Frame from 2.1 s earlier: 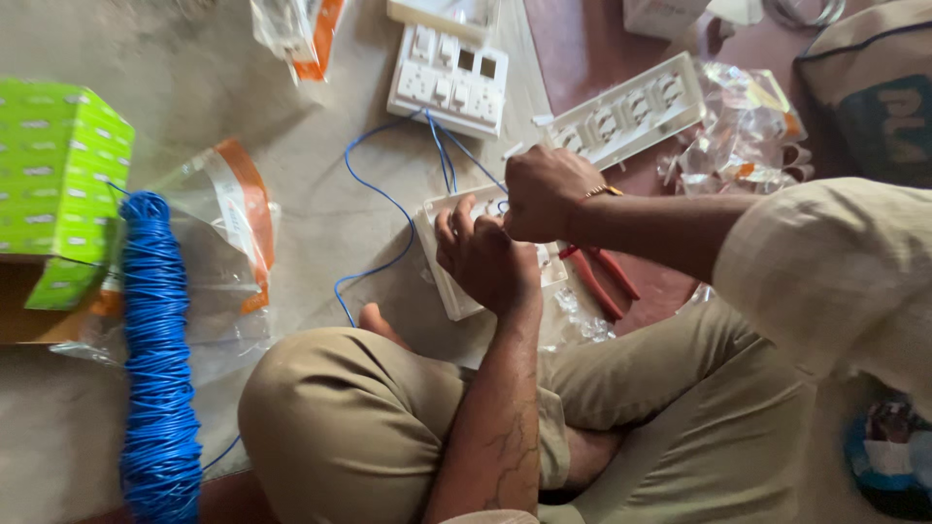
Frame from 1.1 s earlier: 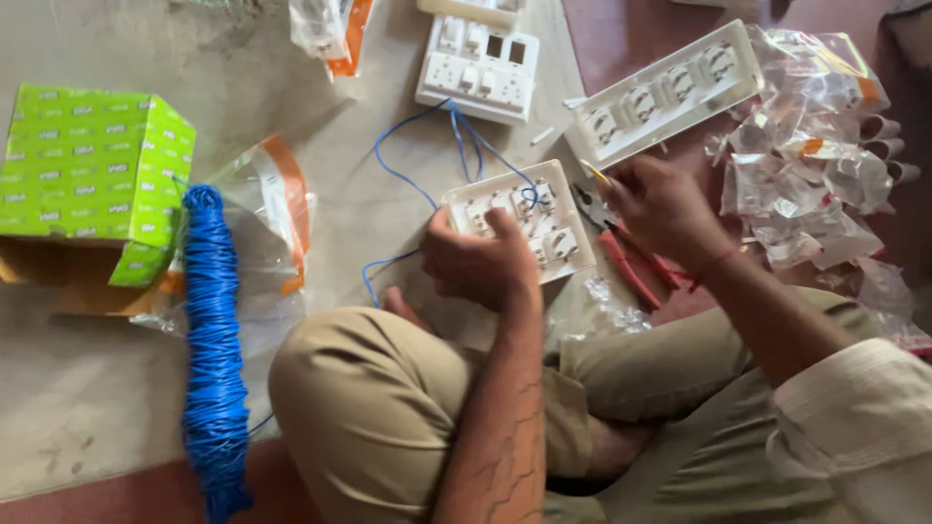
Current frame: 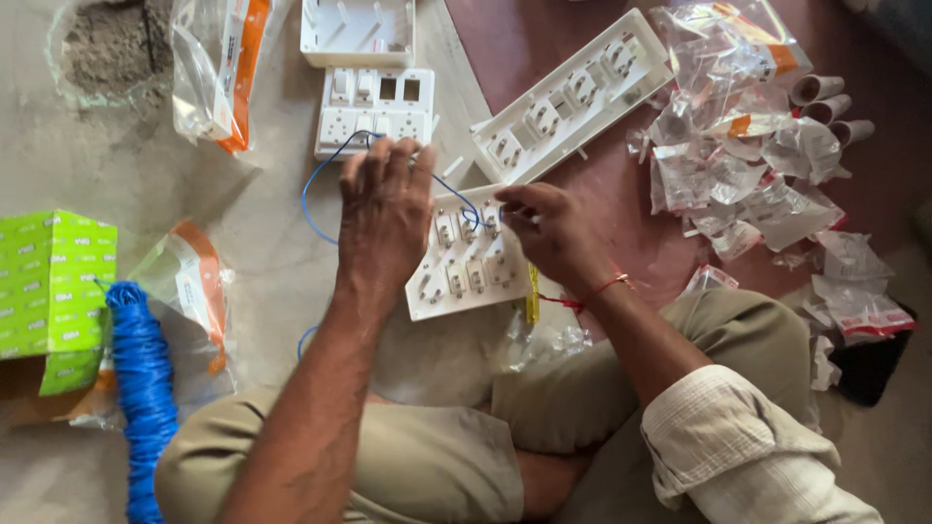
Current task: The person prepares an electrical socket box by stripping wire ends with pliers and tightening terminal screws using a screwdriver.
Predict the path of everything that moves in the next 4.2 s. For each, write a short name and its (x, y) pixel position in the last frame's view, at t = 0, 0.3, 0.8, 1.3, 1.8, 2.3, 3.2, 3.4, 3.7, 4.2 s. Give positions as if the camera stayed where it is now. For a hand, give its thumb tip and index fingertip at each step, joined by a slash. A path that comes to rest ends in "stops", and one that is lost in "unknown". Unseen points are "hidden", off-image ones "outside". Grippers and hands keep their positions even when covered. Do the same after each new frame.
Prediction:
red-handled pliers: (587, 259) (587, 259) (587, 259) (567, 249) (574, 255) (491, 303) (482, 278) stops
loose blue wire strand: (310, 211) (303, 224) (289, 228) (286, 226) stops
left hand: (430, 196)/(427, 147) (454, 221)/(459, 215) (423, 240)/(421, 234) (424, 235)/(426, 228) (422, 236)/(429, 227) (434, 217)/(426, 219) (438, 232)/(438, 235) (440, 232)/(441, 230) (435, 234)/(439, 234) (437, 238)/(443, 240)
right hand: (511, 214)/(503, 198) (476, 221)/(472, 207) (458, 253)/(470, 244) (557, 263)/(571, 230) (567, 247)/(577, 293) (494, 344)/(480, 338) (482, 318)/(498, 329) (482, 324)/(490, 335) (477, 319)/(492, 334) (475, 320)/(486, 326)

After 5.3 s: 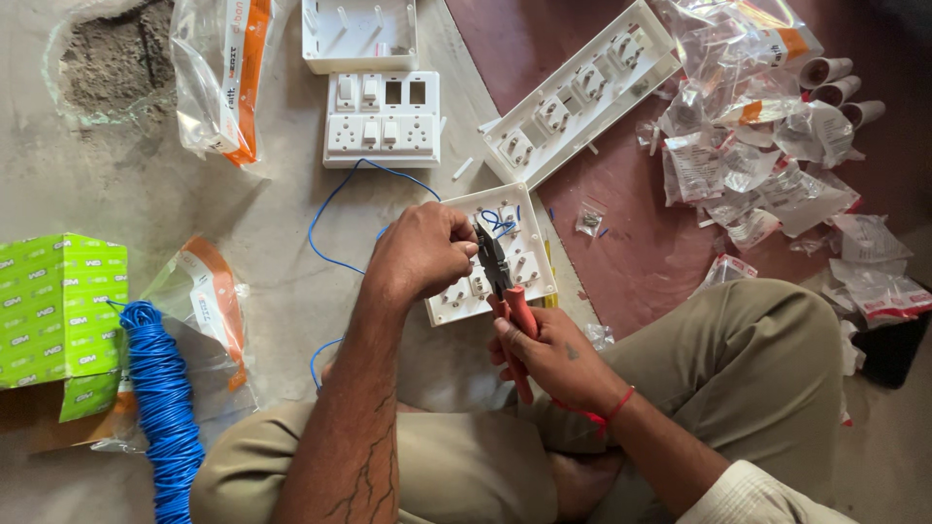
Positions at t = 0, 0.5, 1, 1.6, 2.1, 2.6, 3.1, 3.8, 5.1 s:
red-handled pliers: (507, 300) (510, 304) (536, 230) (530, 226) (545, 221) (575, 207) (570, 210) (554, 245) (548, 248)
loose blue wire strand: (309, 236) (310, 234) (312, 232) (324, 226) (321, 227) (422, 164) (262, 248) (277, 226) (280, 228)
left hand: (468, 255)/(471, 253) (454, 217)/(456, 221) (472, 202)/(476, 205) (476, 199)/(479, 210) (531, 223)/(489, 227) (424, 176)/(412, 215) (509, 232)/(500, 240) (502, 214)/(505, 229) (546, 255)/(504, 250)
right hand: (500, 323)/(487, 323) (510, 323)/(495, 337) (540, 268)/(534, 237) (532, 258)/(535, 247) (538, 260)/(545, 253) (558, 242)/(537, 258) (561, 245)/(544, 243) (561, 277)/(568, 273) (555, 272)/(562, 268)

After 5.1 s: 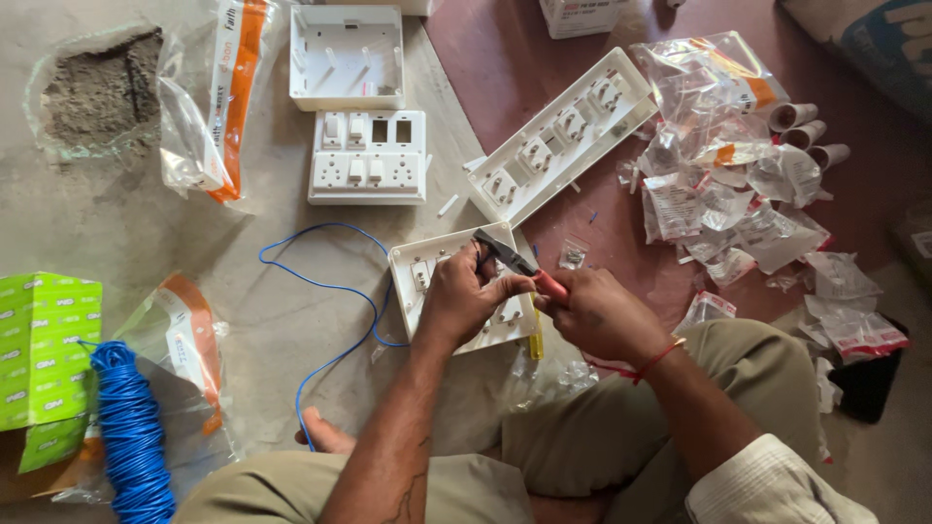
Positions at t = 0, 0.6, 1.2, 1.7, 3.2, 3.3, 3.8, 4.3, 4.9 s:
red-handled pliers: (537, 278) (567, 263) (603, 252) hidden (573, 258) stops
loose blue wire strand: (264, 259) (263, 240) (273, 242) (268, 258) (264, 256) (259, 258) (266, 255) (268, 252) (272, 250)
left hand: (534, 283)/(492, 277) (492, 246)/(479, 269) (415, 225)/(427, 218) (439, 248)/(449, 237) (464, 287)/(470, 279) (464, 286)/(475, 275) (468, 283)/(470, 274) (475, 281)/(477, 267) (473, 277)/(476, 267)
right hand: (543, 300)/(549, 295) (549, 278)/(544, 298) (588, 271)/(620, 291) (504, 271)/(507, 221) (488, 285)/(495, 293) (490, 280)/(495, 295) (483, 289)/(479, 280) (492, 279)/(477, 257) (500, 274)/(495, 258)

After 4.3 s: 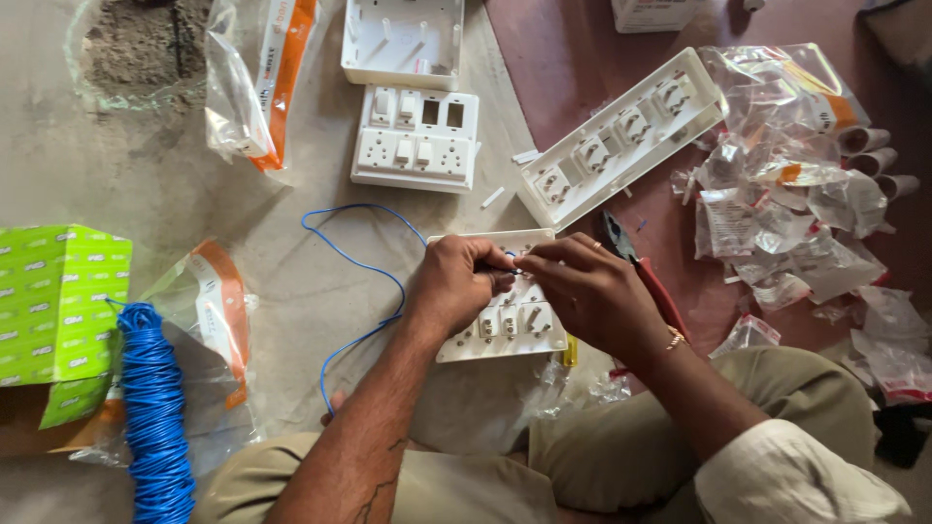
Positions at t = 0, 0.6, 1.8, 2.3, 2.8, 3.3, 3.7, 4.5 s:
yellow screwdriver: (571, 348) (571, 348) (571, 348) (571, 348) (571, 348) (576, 301) (527, 332) (482, 296)
loose blue wire strand: (307, 227) (311, 225) (307, 221) (307, 223) (307, 219) (318, 214) (320, 208) (328, 202)
left hand: (510, 279)/(515, 266) (509, 276)/(514, 266) (509, 275)/(514, 267) (505, 271)/(510, 260) (507, 266)/(512, 254) (482, 269)/(471, 239) (472, 258)/(492, 250) (489, 251)/(495, 244)
right hand: (535, 281)/(523, 257) (543, 276)/(538, 258) (530, 269)/(537, 283) (524, 276)/(522, 264) (523, 255)/(529, 252) (577, 302)/(588, 300) (560, 296)/(566, 284) (506, 272)/(524, 264)

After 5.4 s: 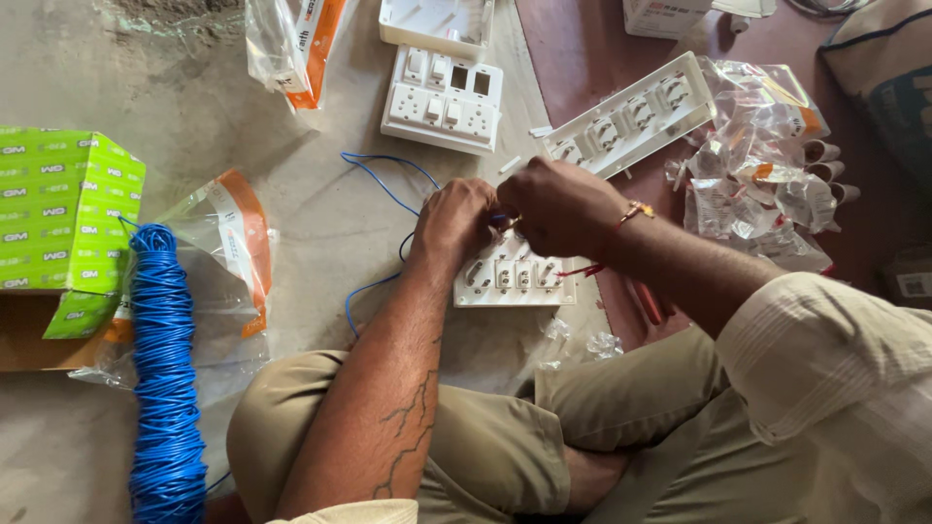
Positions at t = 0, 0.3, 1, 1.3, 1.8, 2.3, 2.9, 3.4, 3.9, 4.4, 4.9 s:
yellow screwdriver: (514, 221) (519, 217) (526, 209) (522, 209) (521, 209) (524, 209) (522, 213) (520, 213) (516, 216) (602, 242) (574, 268)
right hand: (524, 217)/(524, 216) (523, 212)/(530, 208) (522, 220)/(524, 211) (524, 225)/(522, 214) (517, 217)/(537, 210) (519, 220)/(535, 216) (509, 216)/(536, 216) (518, 218)/(533, 215) (516, 217)/(524, 218) (612, 257)/(611, 238) (577, 293)/(588, 274)

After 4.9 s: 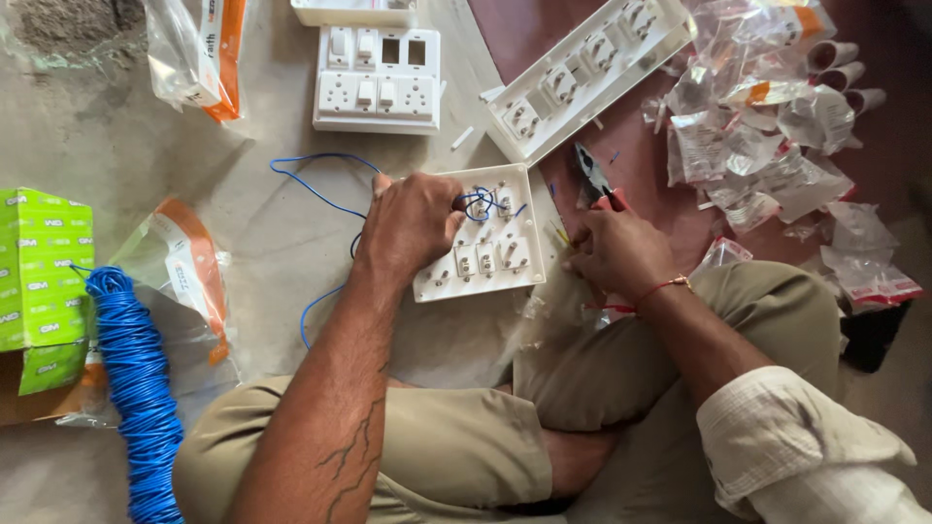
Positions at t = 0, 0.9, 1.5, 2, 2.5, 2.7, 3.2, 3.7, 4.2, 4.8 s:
loose blue wire strand: (277, 169) (282, 173) (277, 172) (276, 175) (277, 173) (278, 175) (278, 173) (287, 166) (306, 177) (299, 178)
right hand: (567, 266)/(580, 243) (539, 225)/(553, 218) (483, 211)/(472, 203) (483, 210)/(472, 203) (486, 203)/(478, 200) (487, 200)/(480, 200) (486, 202)/(479, 201) (502, 193)/(487, 192) (482, 223)/(467, 207) (489, 232)/(487, 222)

